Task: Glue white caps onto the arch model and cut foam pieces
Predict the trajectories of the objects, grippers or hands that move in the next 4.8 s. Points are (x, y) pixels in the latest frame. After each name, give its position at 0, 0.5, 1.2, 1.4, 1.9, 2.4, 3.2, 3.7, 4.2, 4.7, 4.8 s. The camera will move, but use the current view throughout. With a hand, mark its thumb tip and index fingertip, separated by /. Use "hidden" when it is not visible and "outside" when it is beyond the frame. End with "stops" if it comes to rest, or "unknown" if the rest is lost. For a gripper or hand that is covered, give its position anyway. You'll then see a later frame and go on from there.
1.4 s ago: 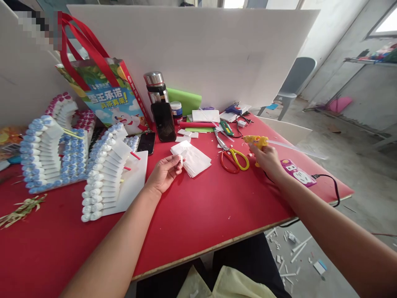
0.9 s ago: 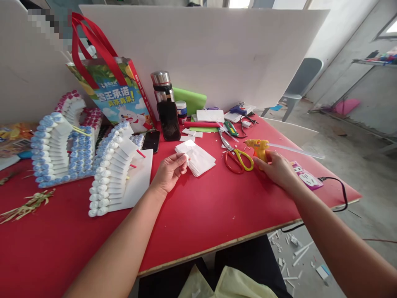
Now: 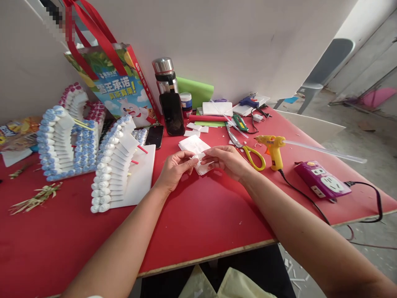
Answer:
small white paper bud: (198, 157) (199, 157) (198, 158) (198, 158) (196, 158) (195, 160) (194, 159) (194, 159) (194, 158) (190, 153) (190, 153)
left hand: (198, 159)/(195, 157) (200, 160)/(197, 160) (201, 160)/(199, 161) (201, 160)/(198, 161) (199, 159)/(195, 159) (199, 162)/(193, 159) (199, 162)/(190, 159) (200, 162)/(191, 159) (200, 161)/(192, 159) (191, 152)/(188, 153) (191, 152)/(189, 153)
right hand: (208, 152)/(205, 156) (206, 153)/(203, 157) (208, 157)/(202, 159) (208, 157)/(200, 159) (208, 160)/(197, 159) (209, 163)/(195, 159) (205, 166)/(190, 160) (204, 166)/(191, 161) (203, 166)/(190, 159) (206, 169)/(190, 142) (207, 165)/(193, 138)

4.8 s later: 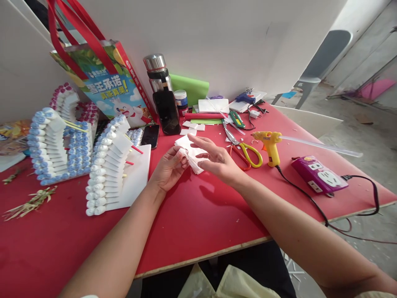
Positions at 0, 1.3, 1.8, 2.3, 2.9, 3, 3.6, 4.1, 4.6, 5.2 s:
red and yellow scissors: (240, 149) (240, 149) (230, 139) (232, 142) (226, 145) (222, 149) (210, 159) (209, 161) stops
left hand: (184, 152)/(183, 153) (187, 153)/(187, 155) (183, 154)/(185, 149) (184, 155)/(185, 148) (177, 150)/(177, 147) (176, 150)/(175, 147) (177, 150)/(177, 148) (180, 151)/(178, 150) (180, 151)/(179, 149) (184, 153)/(182, 152)
right hand: (201, 165)/(186, 137) (207, 154)/(196, 148) (239, 155)/(237, 151) (240, 156)/(242, 149) (224, 153)/(224, 140) (215, 156)/(217, 146) (204, 164)/(209, 157) (205, 165)/(207, 159) (202, 166)/(207, 162) (199, 170)/(206, 160)

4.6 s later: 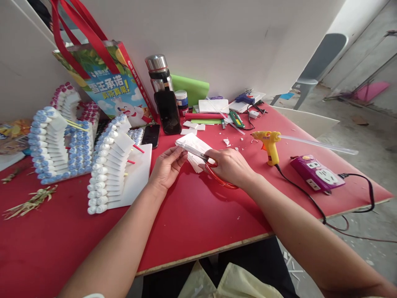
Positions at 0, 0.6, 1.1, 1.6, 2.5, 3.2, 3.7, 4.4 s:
red and yellow scissors: (210, 161) (209, 160) (209, 159) (217, 151) (209, 157) (211, 158) (213, 159) (227, 148)
left hand: (182, 150)/(180, 148) (186, 152)/(184, 150) (190, 153)/(189, 150) (188, 152)/(185, 147) (187, 152)/(184, 147) (185, 151)/(184, 149) (185, 151)/(185, 150) (187, 154)/(185, 145)
right hand: (203, 164)/(208, 160) (200, 168)/(208, 159) (196, 173)/(207, 159) (203, 164)/(210, 148) (199, 171)/(205, 156) (203, 169)/(207, 156) (204, 169)/(210, 160) (223, 151)/(228, 152)

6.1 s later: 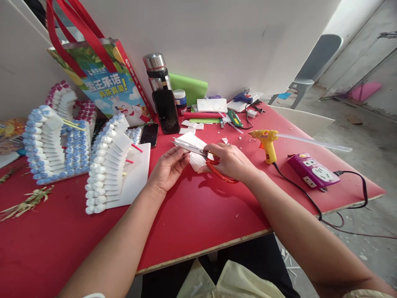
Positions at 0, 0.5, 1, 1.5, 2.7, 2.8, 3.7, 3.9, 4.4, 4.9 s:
red and yellow scissors: (208, 157) (217, 148) (209, 155) (209, 157) (232, 142) (233, 141) (239, 143) stops
small white paper bud: (187, 151) (187, 148) (187, 148) (187, 150) (175, 152) (175, 155) (174, 156) (174, 156) (173, 154) (168, 153)
left hand: (183, 150)/(184, 149) (183, 151)/(183, 145) (183, 151)/(180, 145) (185, 152)/(182, 146) (176, 154)/(178, 149) (174, 155)/(177, 153) (174, 155)/(176, 155) (174, 155)/(175, 155) (174, 156)/(175, 148) (173, 152)/(171, 141)
right hand: (200, 168)/(205, 155) (205, 155)/(213, 145) (198, 168)/(204, 151) (198, 170)/(203, 154) (229, 149)/(233, 146) (229, 149)/(233, 148) (226, 150)/(232, 150) (227, 149)/(232, 148) (227, 149)/(233, 151) (199, 162)/(203, 153)

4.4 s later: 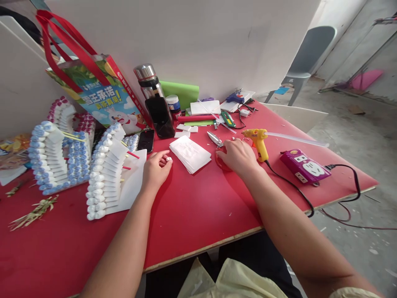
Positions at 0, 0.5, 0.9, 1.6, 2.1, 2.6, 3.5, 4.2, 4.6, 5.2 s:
small white paper bud: (169, 159) (164, 158) hidden hidden hidden hidden (174, 170) (175, 171) (174, 170) hidden
white tissue paper sheet: (190, 155) (190, 155) (186, 154) (184, 151) (197, 131) (187, 155) (191, 165) (194, 166) (194, 164) (195, 163)
left hand: (170, 160)/(170, 152) (168, 157)/(166, 147) (176, 157)/(176, 150) (181, 161)/(183, 152) (181, 159)/(180, 149) (173, 145)/(174, 142) (180, 152)/(181, 157) (182, 152)/(182, 155) (181, 152)/(181, 153) (175, 152)/(180, 149)
right hand: (220, 151)/(227, 152) (193, 165)/(198, 156) (192, 161)/(199, 158) (186, 162)/(193, 155) (209, 136)/(208, 137) (192, 149)/(192, 150) (199, 136)/(200, 141) (196, 136)/(199, 142) (187, 156)/(183, 153) (194, 148)/(190, 150)

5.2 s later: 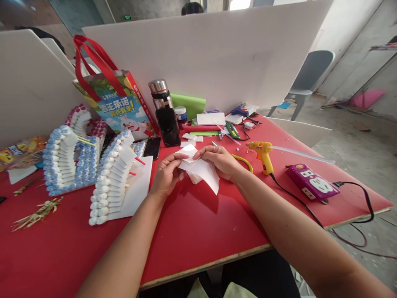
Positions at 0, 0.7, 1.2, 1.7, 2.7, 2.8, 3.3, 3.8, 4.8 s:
white tissue paper sheet: (202, 171) (203, 174) (203, 166) (202, 169) (204, 167) (205, 168) (202, 169) (202, 163) (209, 177)
left hand: (181, 160)/(186, 157) (190, 162)/(190, 163) (183, 160)/(186, 155) (182, 163)/(185, 157) (188, 163)/(190, 158) (189, 165)/(190, 158) (184, 162)/(187, 160) (185, 162)/(185, 160) (192, 167)/(194, 164)
right hand: (200, 157)/(197, 158) (198, 166)/(192, 162) (205, 155)/(198, 152) (205, 160)/(197, 157) (202, 159)/(196, 155) (202, 159)/(197, 156) (208, 160)/(200, 159) (219, 145)/(211, 145) (203, 171)/(192, 163)

